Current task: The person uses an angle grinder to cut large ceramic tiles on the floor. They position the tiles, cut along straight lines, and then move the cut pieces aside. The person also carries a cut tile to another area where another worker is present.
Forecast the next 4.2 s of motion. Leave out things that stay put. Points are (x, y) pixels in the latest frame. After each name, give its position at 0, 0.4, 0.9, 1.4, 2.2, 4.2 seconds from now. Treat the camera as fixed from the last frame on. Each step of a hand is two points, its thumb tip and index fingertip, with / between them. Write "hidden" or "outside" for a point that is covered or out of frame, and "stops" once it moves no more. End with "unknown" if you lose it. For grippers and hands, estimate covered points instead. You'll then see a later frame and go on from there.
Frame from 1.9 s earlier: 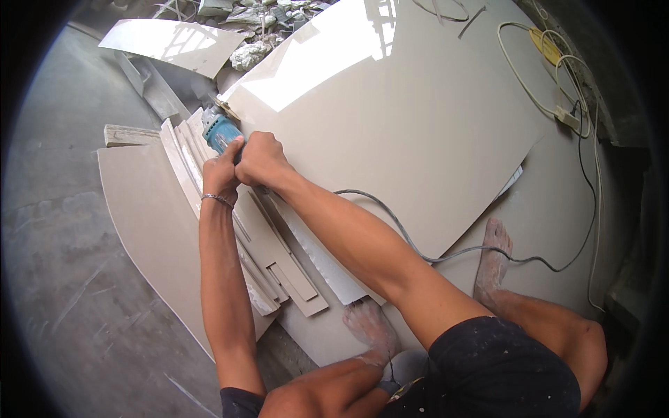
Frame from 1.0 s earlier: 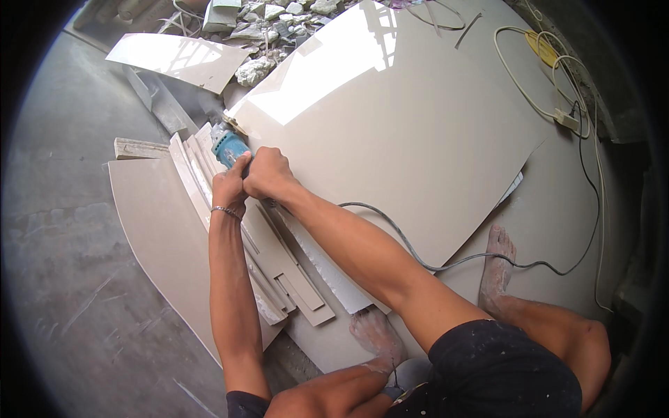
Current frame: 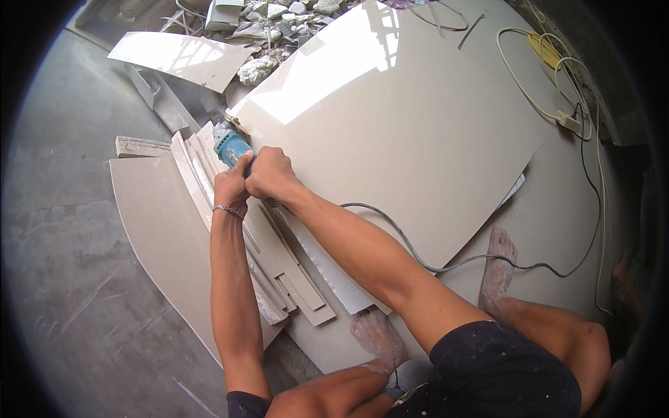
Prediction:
teal angle grinder: (232, 147) (232, 148) (214, 151) (220, 208) (270, 159) (576, 141)
left hand: (250, 151)/(253, 162) (249, 153)/(254, 162) (236, 155)/(235, 158) (247, 216)/(229, 212) (305, 177)/(293, 167) (415, 260)/(419, 256)
right hand: (255, 183)/(263, 171) (254, 185)/(264, 171) (244, 183)/(252, 166) (259, 240)/(264, 214) (316, 207)/(325, 170) (512, 127)/(522, 114)

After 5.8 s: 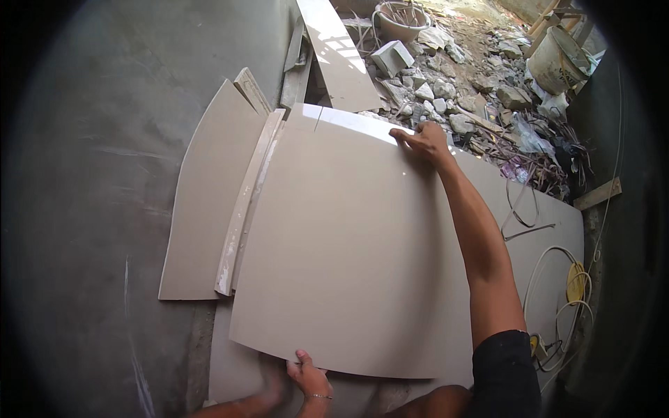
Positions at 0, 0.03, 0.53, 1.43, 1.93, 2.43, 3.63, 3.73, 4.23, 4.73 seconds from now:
teal angle grinder: (534, 347) (534, 347) (534, 347) (534, 347) (534, 347) (534, 347) (542, 370) (560, 373) (545, 270) (449, 240)
large beige ceramic tile: (350, 246) (351, 236) (404, 189) (377, 251) (379, 257) (380, 260) (372, 250) stops
left hand: (297, 348)/(297, 345) (292, 345)/(292, 341) (214, 113)/(218, 132) (286, 177)/(278, 185) (290, 181)/(283, 189) (290, 192)/(270, 200) (454, 406)/(470, 379) outside/(501, 395) (514, 350)/(518, 317) (454, 306)/(453, 285)
right hand: (390, 140)/(418, 148) (395, 128)/(422, 139) (569, 96)/(577, 121) (481, 261)/(480, 281) (480, 265)/(479, 285) (473, 280)/(480, 297) (518, 383)/(517, 379) (533, 392)/(532, 377) (522, 308)/(530, 296) (445, 274)/(458, 276)

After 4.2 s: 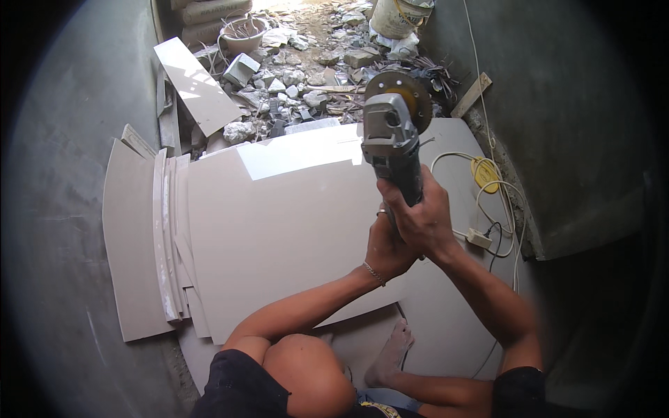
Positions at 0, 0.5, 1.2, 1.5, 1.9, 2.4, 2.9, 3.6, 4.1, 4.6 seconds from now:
teal angle grinder: (397, 157) (312, 182) (322, 184) (319, 154) (321, 132) stops
left hand: (427, 238)/(410, 211) (356, 236)/(346, 220) (348, 251)/(342, 235) (313, 214)/(308, 211) (339, 139)/(329, 143) (328, 140)/(321, 145) stops
right hand: (380, 187)/(396, 182) (308, 201)/(333, 204) (321, 228)/(327, 214) (312, 190)/(325, 186) (314, 166)/(331, 163) (316, 168)/(326, 167) stops

